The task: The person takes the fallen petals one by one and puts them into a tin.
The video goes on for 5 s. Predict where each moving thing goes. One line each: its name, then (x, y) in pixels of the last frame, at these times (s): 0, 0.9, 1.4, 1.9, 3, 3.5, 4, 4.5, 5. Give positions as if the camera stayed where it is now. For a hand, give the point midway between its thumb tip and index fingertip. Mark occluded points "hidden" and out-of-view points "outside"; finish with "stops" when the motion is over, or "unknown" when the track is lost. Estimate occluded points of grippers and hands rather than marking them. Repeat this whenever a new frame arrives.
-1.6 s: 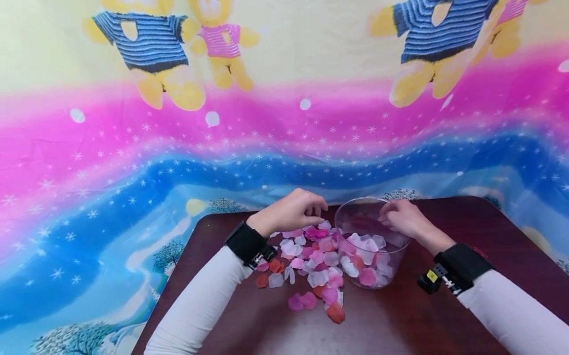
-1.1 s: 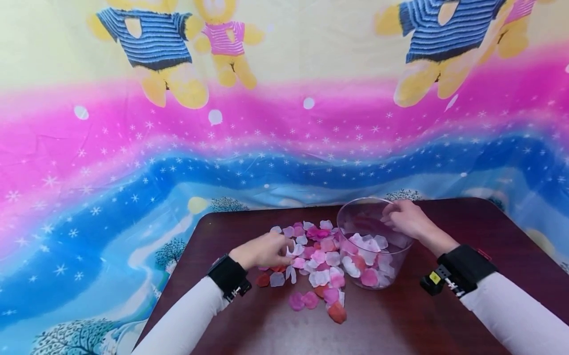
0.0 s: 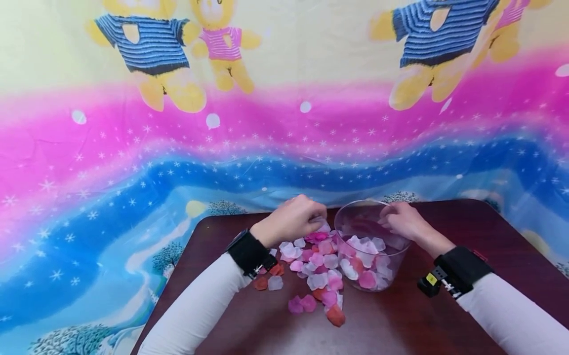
red petal: (277, 269) (277, 269) (277, 269) (281, 266) (351, 221) (354, 243) stops
left hand: (323, 225) (330, 217) (280, 254) (277, 271) (349, 222) (344, 222) (286, 241) (266, 270) (282, 253)

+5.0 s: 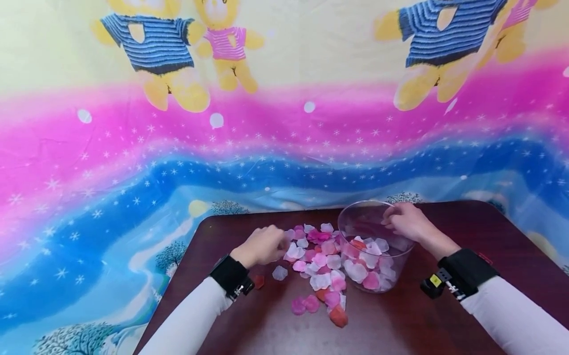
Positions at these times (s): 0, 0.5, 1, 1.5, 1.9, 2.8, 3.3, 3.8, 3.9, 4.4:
white petal: (280, 273) (280, 273) (280, 273) (280, 273) (280, 274) (341, 251) (373, 239) hidden hidden hidden
left hand: (286, 253) (350, 228) (347, 224) (282, 262) (274, 283) (322, 231) (352, 224) (286, 241) (275, 250) (262, 275)

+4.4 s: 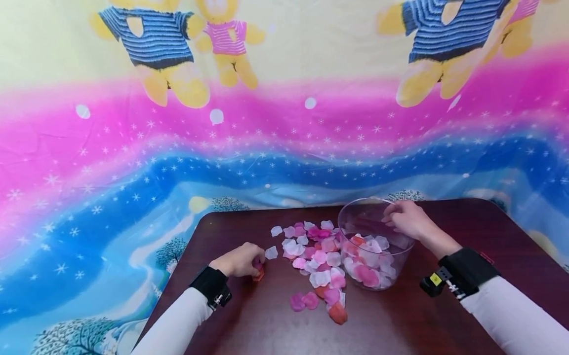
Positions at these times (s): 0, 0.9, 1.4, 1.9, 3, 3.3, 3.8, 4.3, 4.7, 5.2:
dark red petal: (259, 274) (330, 221) hidden hidden hidden hidden hidden hidden hidden hidden
pink petal: (258, 262) (328, 214) hidden hidden hidden hidden hidden hidden hidden hidden
bunch of red, pink and white petals: (333, 299) (333, 299) (333, 299) (333, 299) (319, 262) (322, 225) (370, 218) (368, 256) stops
left hand: (262, 272) (332, 223) (357, 222) (325, 247) (327, 267) (331, 227) (374, 218) (327, 219) (306, 259) (313, 290)

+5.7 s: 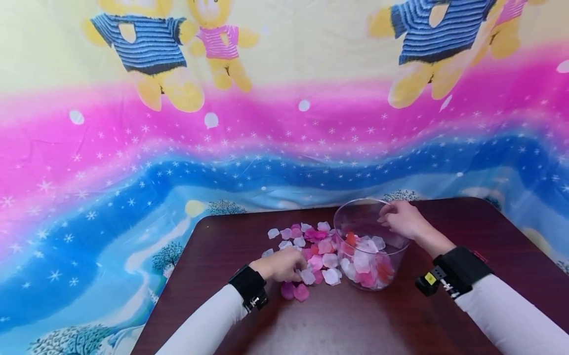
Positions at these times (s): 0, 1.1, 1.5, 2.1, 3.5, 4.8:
small bunch of white petals: (306, 275) (363, 220) (358, 233) hidden hidden hidden
small bunch of pale petals: (290, 251) (290, 251) (290, 251) (290, 251) (309, 214) hidden
magenta petal: (288, 291) (285, 277) stops
left hand: (304, 279) (357, 221) (348, 217) (297, 243) (316, 221) (288, 271)

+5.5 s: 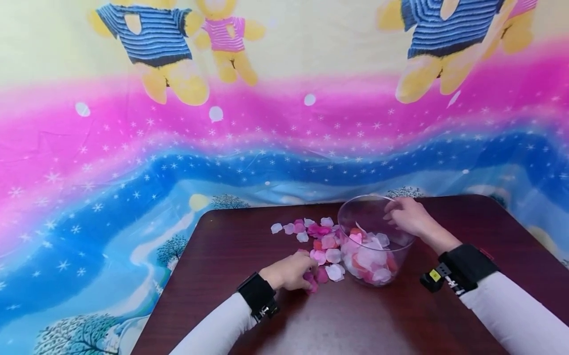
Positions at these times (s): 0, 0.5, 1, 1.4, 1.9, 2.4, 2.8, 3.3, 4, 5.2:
magenta petal: (310, 282) (307, 241) (362, 210) (361, 226) hidden hidden hidden hidden hidden hidden
bunch of white and pink petals: (326, 255) (326, 255) (326, 255) (326, 255) (326, 255) (332, 256) (315, 257) (303, 231) (354, 215) (358, 236)
left hand: (316, 285) (310, 248) (367, 218) (366, 213) (324, 218) (338, 263) (315, 263) (306, 230) (363, 213) (318, 273)

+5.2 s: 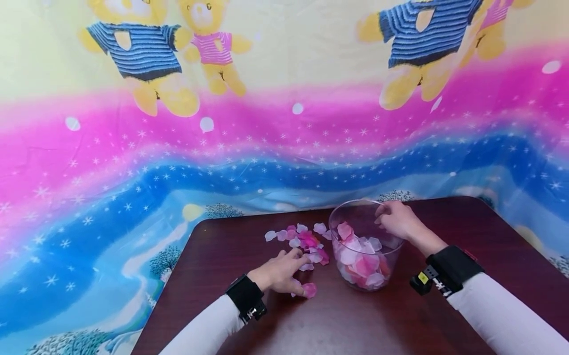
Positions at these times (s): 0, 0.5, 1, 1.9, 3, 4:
small bunch of pink petals: hidden (302, 269) (297, 251) (371, 227) hidden hidden
pale lilac petal: hidden hidden (312, 266) (312, 266) (309, 266) (303, 235)
left hand: (311, 278) (307, 278) (302, 257) (359, 222) (311, 280) (302, 249)

